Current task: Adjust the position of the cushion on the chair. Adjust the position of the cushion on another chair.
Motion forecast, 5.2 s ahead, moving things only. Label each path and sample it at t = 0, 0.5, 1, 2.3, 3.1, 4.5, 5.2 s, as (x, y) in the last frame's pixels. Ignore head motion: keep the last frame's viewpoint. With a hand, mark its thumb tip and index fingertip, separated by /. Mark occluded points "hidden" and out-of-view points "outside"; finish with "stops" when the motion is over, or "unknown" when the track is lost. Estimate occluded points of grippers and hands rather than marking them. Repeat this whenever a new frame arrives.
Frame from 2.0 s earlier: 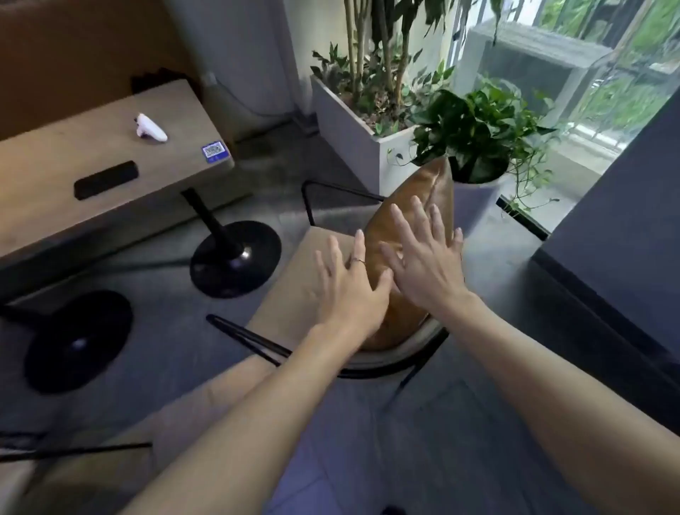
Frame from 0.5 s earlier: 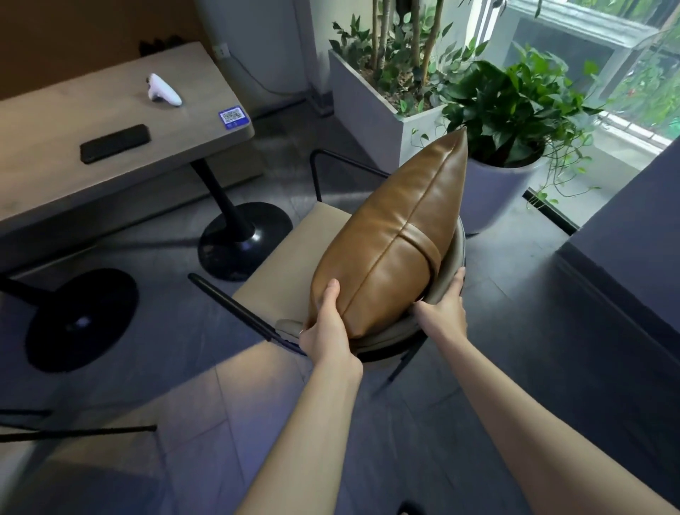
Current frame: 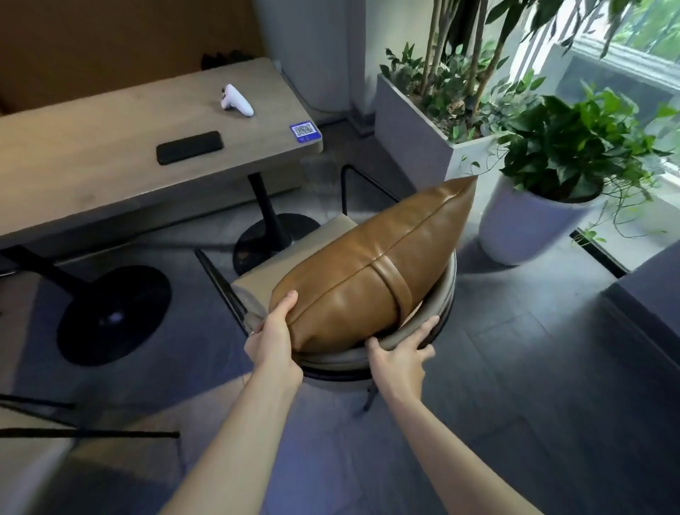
brown leather cushion: (372, 271) (285, 261) (262, 251) (247, 243) (241, 247) (255, 251) (187, 273)
beige chair with black metal frame: (335, 292) (275, 288) (264, 286) (278, 284) (278, 292) (270, 300) (270, 300)
left hand: (302, 290)/(281, 318) (196, 258)/(189, 276) (228, 245)/(203, 218) (323, 288)/(310, 215) (309, 292)/(310, 224) (217, 221)/(200, 177) unknown
right hand: (372, 338)/(437, 315) (257, 332)/(330, 308) (291, 318)/(326, 300) (319, 267)/(354, 263) (320, 269)/(369, 257) (260, 208)/(272, 208) unknown

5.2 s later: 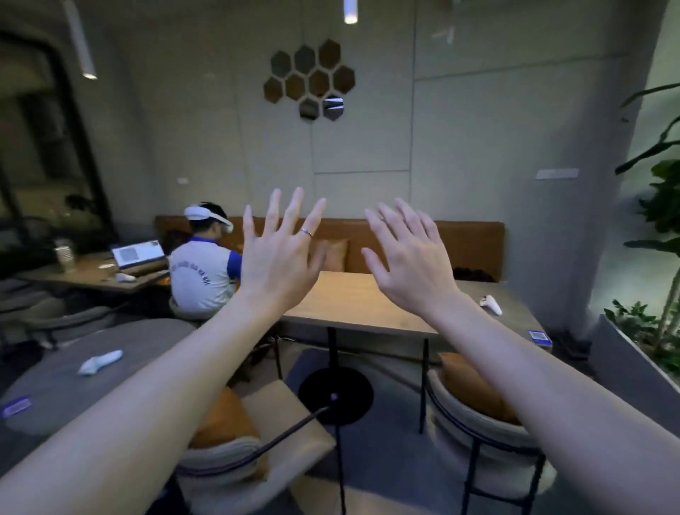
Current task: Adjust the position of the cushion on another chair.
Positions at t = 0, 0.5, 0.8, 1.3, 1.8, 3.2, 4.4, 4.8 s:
tan leather cushion: (225, 427) (225, 427) (225, 427) (225, 427) (209, 413) (232, 410) (274, 385) (283, 382)
beige chair with black metal frame: (255, 451) (255, 451) (255, 451) (255, 451) (255, 451) (282, 444) (304, 418) (305, 419)
left hand: (323, 243)/(317, 202) (201, 254)/(192, 217) (200, 297)/(191, 269) (181, 367)/(165, 354) (189, 394)/(172, 386) (218, 377)/(190, 388) (264, 361)/(238, 373) (241, 362)/(227, 370)
right hand: (368, 247)/(372, 213) (248, 262)/(250, 222) (230, 295)/(233, 265) (195, 374)/(201, 352) (183, 408)/(194, 394) (277, 419)/(311, 414) (313, 385)/(328, 388) (259, 390)/(289, 408)

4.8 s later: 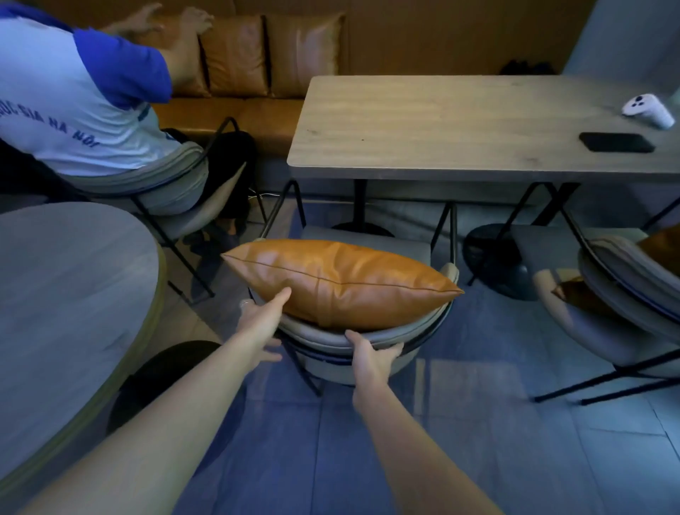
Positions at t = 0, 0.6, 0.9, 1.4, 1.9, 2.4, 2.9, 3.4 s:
tan leather cushion: (340, 282) (355, 277) (379, 267) (381, 263) (388, 264) (384, 274) stops
beige chair with black metal frame: (356, 308) (360, 303) (371, 297) (376, 292) (375, 292) (376, 297) stops
left hand: (290, 287)/(256, 299) (312, 283)/(284, 296) (340, 273)/(314, 291) (347, 269)/(315, 291) (310, 287)/(299, 284) (312, 291)/(300, 289) (321, 286)/(310, 285) (317, 305)/(298, 291)
right hand: (344, 331)/(400, 344) (358, 324)/(413, 332) (386, 311)/(437, 313) (390, 302)/(452, 311) (353, 333)/(357, 317) (331, 332)/(350, 322) (336, 330)/(354, 315) (340, 330)/(353, 326)

